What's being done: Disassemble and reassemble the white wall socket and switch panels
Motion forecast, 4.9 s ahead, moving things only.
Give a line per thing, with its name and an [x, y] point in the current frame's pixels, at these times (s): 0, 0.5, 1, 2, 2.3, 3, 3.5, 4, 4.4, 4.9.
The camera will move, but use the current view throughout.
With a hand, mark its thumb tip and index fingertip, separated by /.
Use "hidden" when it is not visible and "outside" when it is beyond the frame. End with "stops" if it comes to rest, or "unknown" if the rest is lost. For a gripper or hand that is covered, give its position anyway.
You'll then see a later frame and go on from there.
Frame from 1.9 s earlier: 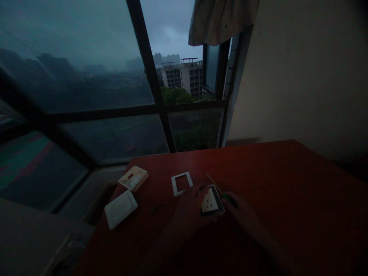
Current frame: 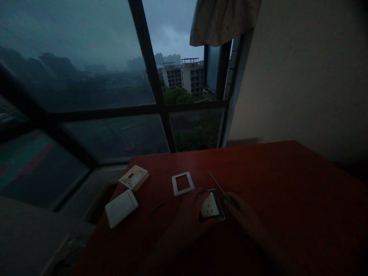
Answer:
green-handled screwdriver: [227, 196] [227, 197] [228, 197] [227, 196] [226, 196] [226, 196] [226, 196] [227, 196] [246, 177] [237, 186]
left hand: [213, 224]/[210, 194] [189, 210]/[187, 190] [160, 207]/[165, 206] [217, 201]/[219, 203] [223, 206]/[222, 200] [221, 201]/[221, 205] [219, 202]/[222, 204] [214, 204]/[218, 198] [213, 226]/[210, 195] [215, 226]/[211, 194]
right hand: [225, 200]/[221, 197] [224, 203]/[221, 199] [225, 202]/[222, 198] [225, 201]/[221, 198] [224, 201]/[221, 199] [225, 201]/[220, 198] [224, 201]/[220, 197] [226, 202]/[222, 195] [256, 189]/[247, 178] [239, 178]/[243, 175]

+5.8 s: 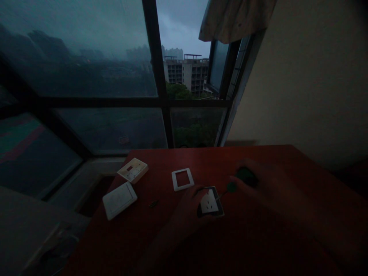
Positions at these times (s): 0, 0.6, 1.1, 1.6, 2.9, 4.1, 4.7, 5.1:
green-handled screwdriver: [233, 186] [235, 185] [232, 186] [230, 187] [227, 183] stops
right hand: [234, 179]/[237, 176] [236, 177]/[241, 175] [233, 180]/[238, 175] [234, 182]/[235, 180] [226, 172]/[227, 175] [227, 176]/[226, 172] [224, 171]/[227, 170] [226, 167]/[230, 167]

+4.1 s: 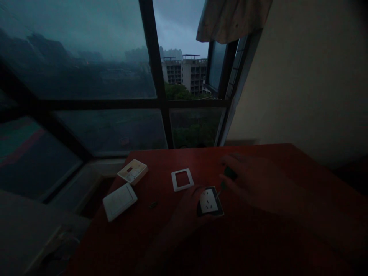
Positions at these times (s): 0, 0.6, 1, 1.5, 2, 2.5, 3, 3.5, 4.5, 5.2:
right hand: [226, 175]/[226, 172] [223, 170]/[226, 169] [225, 167]/[229, 166] [225, 180]/[221, 177] [224, 170]/[228, 173] [219, 168]/[222, 167] [225, 180]/[219, 176] [221, 177]/[219, 175] [221, 176]/[223, 174] [221, 177]/[227, 175]

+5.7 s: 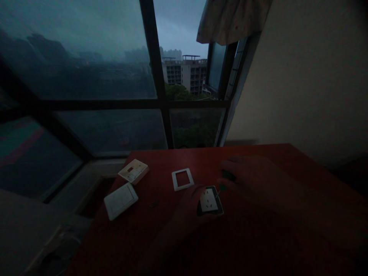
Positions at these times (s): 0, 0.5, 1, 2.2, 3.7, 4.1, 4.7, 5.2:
green-handled screwdriver: [223, 186] [233, 170] [224, 182] [218, 187] stops
left hand: [213, 220]/[208, 189] [215, 223]/[209, 188] [156, 204]/[161, 200] [152, 202]/[154, 203] [195, 200]/[200, 201] [197, 202]/[199, 204] [195, 202]/[198, 203] [195, 200]/[197, 201]
right hand: [224, 179]/[228, 178] [240, 161]/[241, 162] [230, 185]/[226, 191] [224, 190]/[219, 194] stops

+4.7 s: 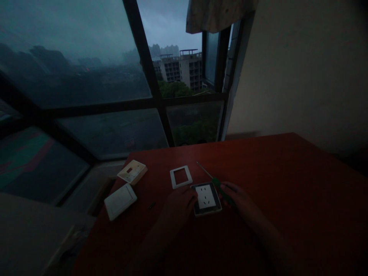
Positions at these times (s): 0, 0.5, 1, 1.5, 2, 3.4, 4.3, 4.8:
green-handled screwdriver: [217, 183] [217, 183] [217, 183] [217, 183] [221, 180] [209, 182] [197, 184] [197, 183]
left hand: [195, 199]/[198, 200] [194, 197]/[197, 198] [194, 198]/[198, 198] [194, 197]/[197, 199] [199, 211]/[196, 185] [207, 224]/[198, 187] stops
right hand: [221, 185]/[217, 190] [221, 185]/[217, 190] [220, 185]/[217, 189] [221, 185]/[217, 189] [228, 184]/[222, 180] [211, 173]/[211, 172] [195, 177]/[194, 171] [196, 174]/[194, 171]

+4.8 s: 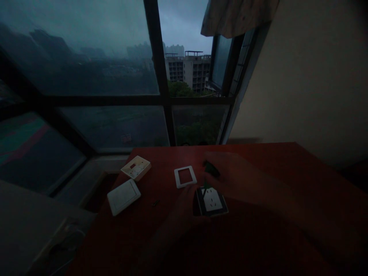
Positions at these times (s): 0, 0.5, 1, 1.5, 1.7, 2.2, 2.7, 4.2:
right hand: [206, 174]/[204, 171] [212, 186]/[201, 176] [212, 179]/[202, 174] [206, 179]/[205, 176] [206, 176]/[205, 172] [207, 183]/[205, 180] [203, 177]/[208, 174] [209, 174]/[207, 169]

